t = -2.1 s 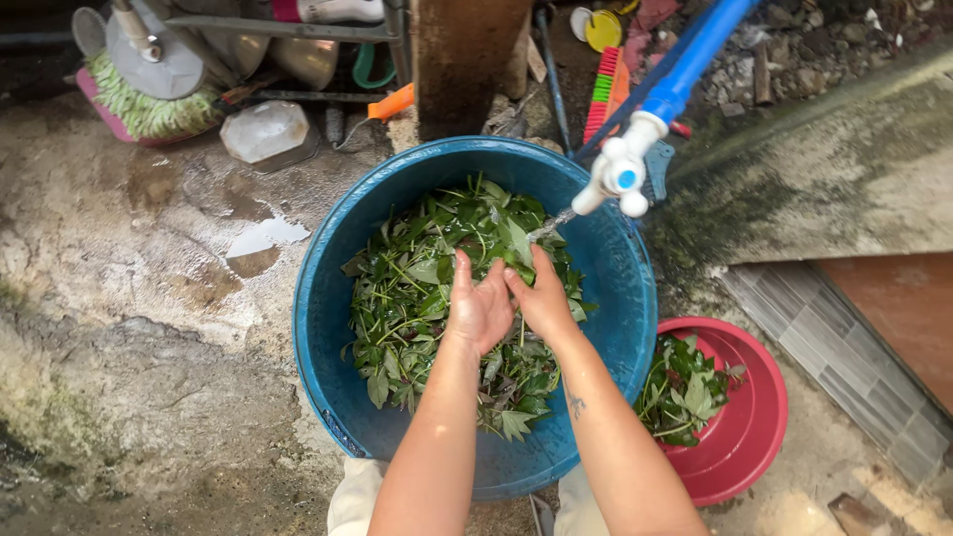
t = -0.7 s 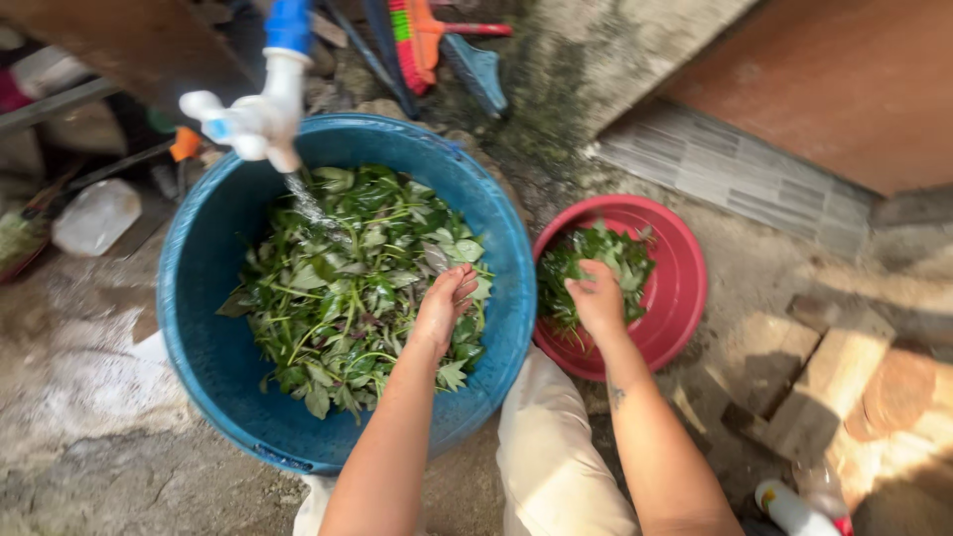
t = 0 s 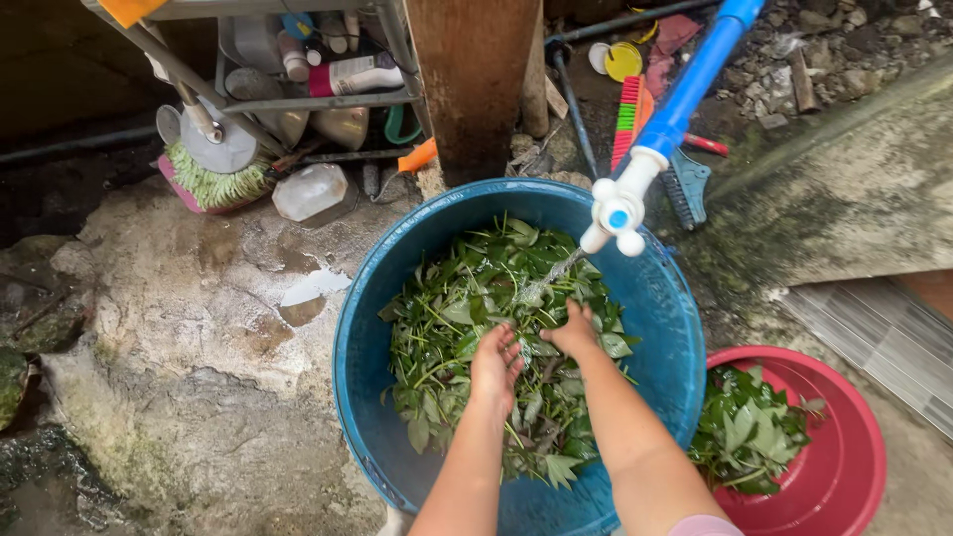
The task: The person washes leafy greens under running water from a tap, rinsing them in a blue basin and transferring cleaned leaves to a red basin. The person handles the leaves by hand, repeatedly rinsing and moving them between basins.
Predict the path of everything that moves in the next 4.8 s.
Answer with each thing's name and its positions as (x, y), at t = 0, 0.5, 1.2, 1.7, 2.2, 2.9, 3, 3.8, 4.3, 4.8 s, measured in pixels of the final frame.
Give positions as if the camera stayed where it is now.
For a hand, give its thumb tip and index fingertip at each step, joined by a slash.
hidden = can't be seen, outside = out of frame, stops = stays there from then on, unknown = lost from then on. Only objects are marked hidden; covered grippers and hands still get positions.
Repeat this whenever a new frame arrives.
bunch of broad green leaves with long stems: hidden (557, 309) (518, 286) (516, 295) (522, 314) (518, 318) (521, 315) (516, 285) (519, 286) (502, 285)
left hand: (499, 326)/(509, 322) (496, 319)/(508, 315) (518, 299)/(515, 282) (510, 299)/(497, 281) (495, 316)/(508, 297) (492, 297)/(505, 298) (490, 296)/(501, 299) (497, 293)/(518, 295) (509, 290)/(504, 276) (477, 285)/(474, 277)
right hand: (543, 333)/(569, 300) (561, 318)/(566, 307) (535, 304)/(535, 301) (543, 288)/(542, 286) (544, 291)/(546, 267) (543, 301)/(535, 290) (560, 287)/(558, 281) (530, 287)/(538, 286) (523, 297)/(527, 276) (527, 286)/(544, 277)

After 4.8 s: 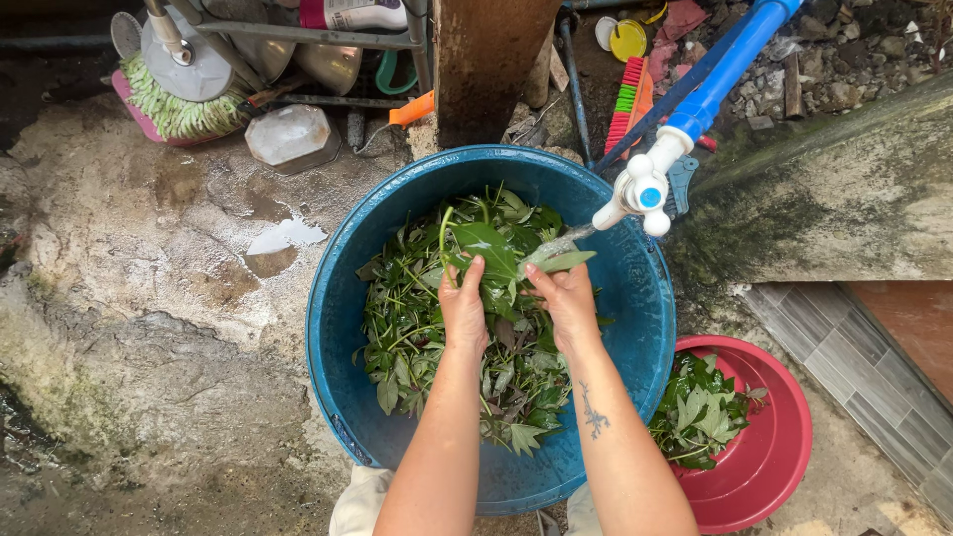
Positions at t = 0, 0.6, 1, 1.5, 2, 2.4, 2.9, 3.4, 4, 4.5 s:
bunch of broad green leaves with long stems: (503, 262) (499, 263) (505, 260) (515, 262) (519, 270) (530, 270) (523, 276) (533, 270) (526, 265) (526, 256)
left hand: (478, 260)/(475, 251) (481, 271)/(478, 257) (486, 266)/(477, 258) (508, 271)/(505, 262) (481, 279)/(494, 243) (494, 277)/(485, 242) (519, 294)/(512, 254) (492, 262)/(496, 269) (493, 258)/(499, 257) (510, 266)/(512, 261)
right hand: (529, 266)/(545, 258) (520, 276)/(549, 249) (535, 264)/(544, 240) (520, 273)/(525, 255) (521, 279)/(538, 247) (565, 256)/(577, 249) (530, 297)/(537, 260) (566, 257)/(573, 249) (557, 262)/(561, 255) (533, 266)/(533, 252)

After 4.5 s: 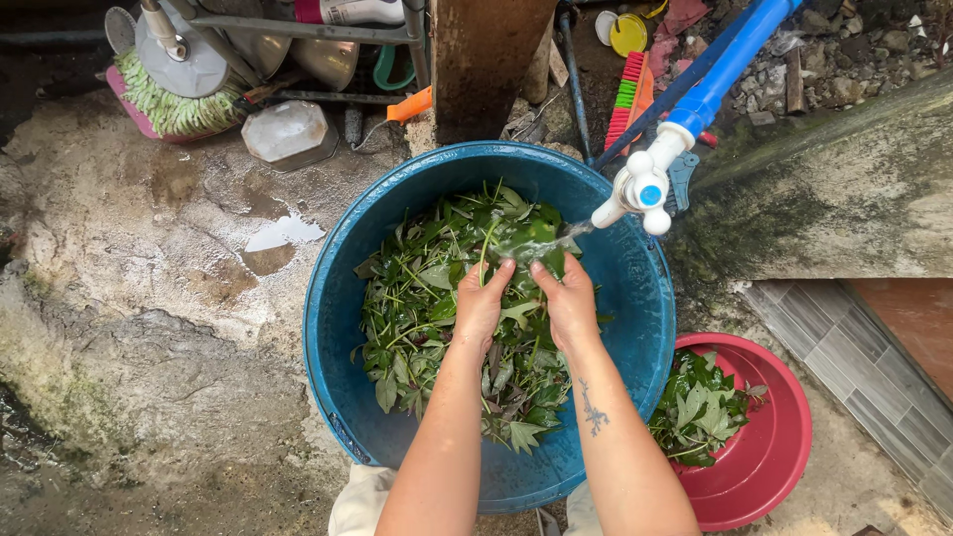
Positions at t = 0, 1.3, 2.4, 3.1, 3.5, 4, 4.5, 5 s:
left hand: (510, 264)/(511, 259) (503, 259)/(482, 237) (473, 249)/(487, 255) (523, 279)/(528, 270) (498, 259)/(495, 260) (534, 285)/(533, 276) (508, 272)/(512, 263) (509, 266)/(508, 247)
right hand: (533, 263)/(533, 250) (522, 277)/(548, 235) (559, 253)/(563, 244) (564, 251)/(560, 244) (564, 252)/(563, 253) (536, 263)/(545, 240) (542, 256)/(550, 240) (555, 256)/(569, 241)

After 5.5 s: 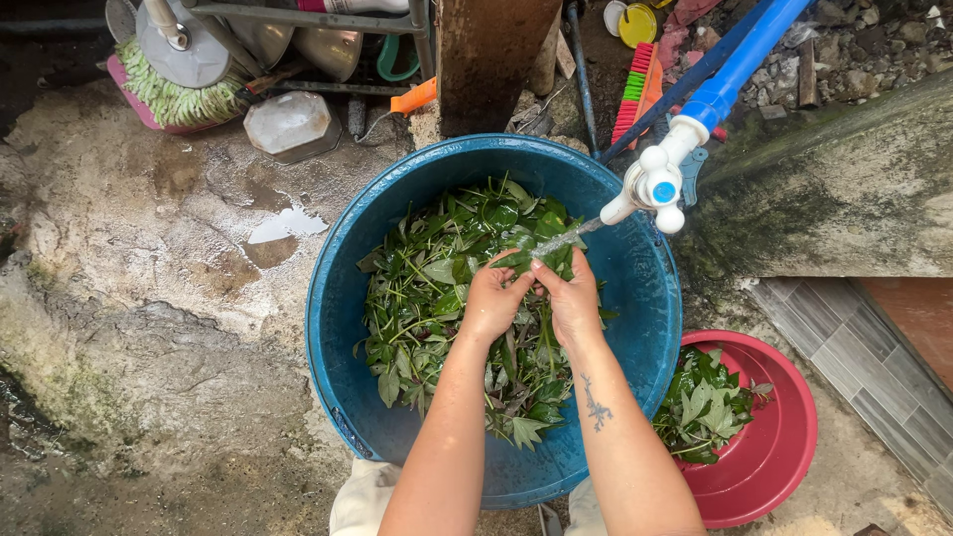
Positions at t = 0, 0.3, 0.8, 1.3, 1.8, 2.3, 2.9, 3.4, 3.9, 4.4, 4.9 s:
left hand: (532, 274)/(531, 252) (528, 265)/(521, 260) (497, 222)/(500, 229) (511, 244)/(518, 243) (527, 237)/(530, 258) (519, 235)/(523, 236) (504, 226)/(527, 227) (493, 244)/(497, 230) (483, 235)/(526, 237) (483, 239)/(518, 249) (503, 262)/(506, 265)
right hand: (534, 260)/(544, 243) (555, 252)/(565, 241) (570, 253)/(567, 235) (550, 262)/(561, 236) (537, 262)/(551, 234) (532, 277)/(544, 239) (532, 269)/(551, 235) (543, 262)/(560, 235) (527, 271)/(539, 239) (541, 259)/(552, 239) (563, 251)/(563, 242)

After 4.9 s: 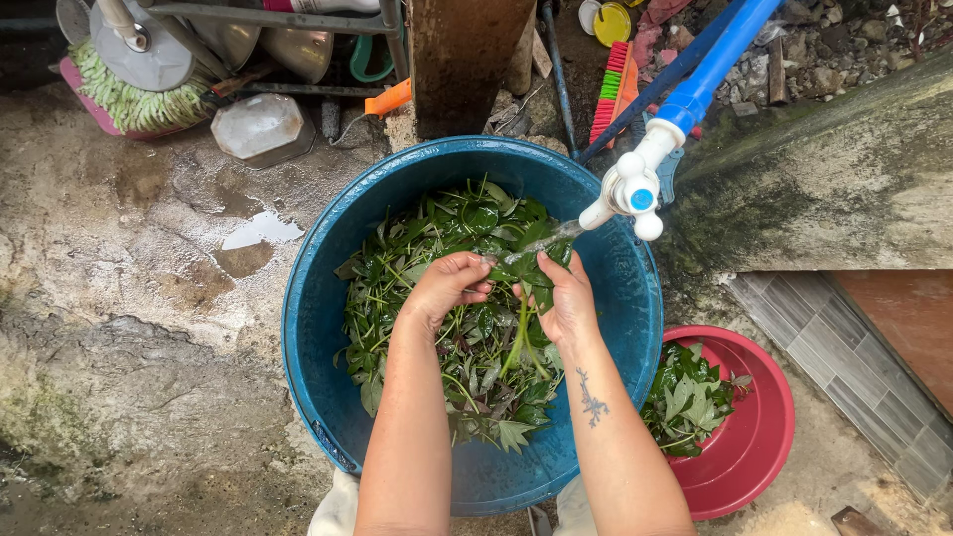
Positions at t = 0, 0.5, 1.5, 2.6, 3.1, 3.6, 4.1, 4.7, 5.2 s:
bunch of broad green leaves with long stems: (529, 270) (514, 263) (609, 309) (712, 430) hidden hidden hidden hidden hidden
bunch of lobed green leaves with stems: hidden hidden hidden hidden (493, 260) (492, 279) (509, 271) (469, 277) (485, 276)
left hand: (486, 266)/(489, 268) (449, 238)/(478, 241) (497, 280)/(513, 271) (514, 348)/(525, 344) (448, 331)/(461, 324) (454, 323)/(465, 317) (471, 302)/(460, 283) (485, 283)/(484, 271) (504, 306)/(505, 294)
right hand: (544, 254)/(545, 245) (508, 274)/(515, 244) (606, 322)/(627, 299) (579, 342)/(587, 327) (479, 276)/(510, 221) (479, 294)/(482, 273) (538, 296)/(532, 275) (531, 291)/(503, 274) (525, 278)/(531, 256)

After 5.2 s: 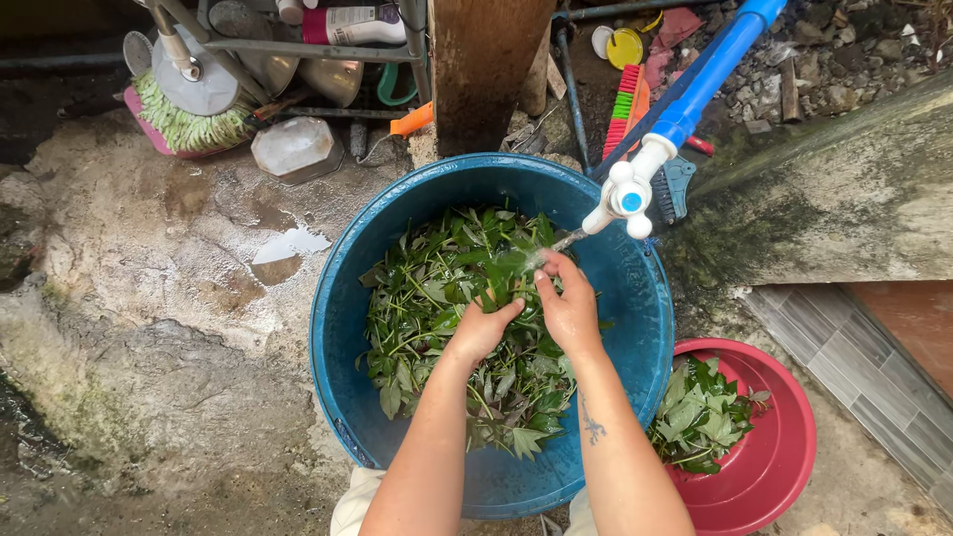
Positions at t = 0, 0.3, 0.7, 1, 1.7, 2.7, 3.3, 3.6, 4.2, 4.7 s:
left hand: (520, 302)/(520, 292) (487, 291)/(488, 282) (486, 276)/(495, 271) (482, 273)/(497, 271) (492, 273)/(500, 271) (524, 301)/(525, 290) (504, 276)/(516, 283) (480, 262)/(498, 262) (494, 271)/(503, 274) (480, 260)/(509, 266)
right hand: (539, 274)/(545, 254) (542, 265)/(552, 259) (529, 282)/(528, 256) (524, 267)/(533, 256) (537, 265)/(548, 258) (536, 267)/(538, 263) (559, 254)/(558, 252) (530, 280)/(528, 278) (552, 273)/(545, 255) (547, 261)/(546, 260)

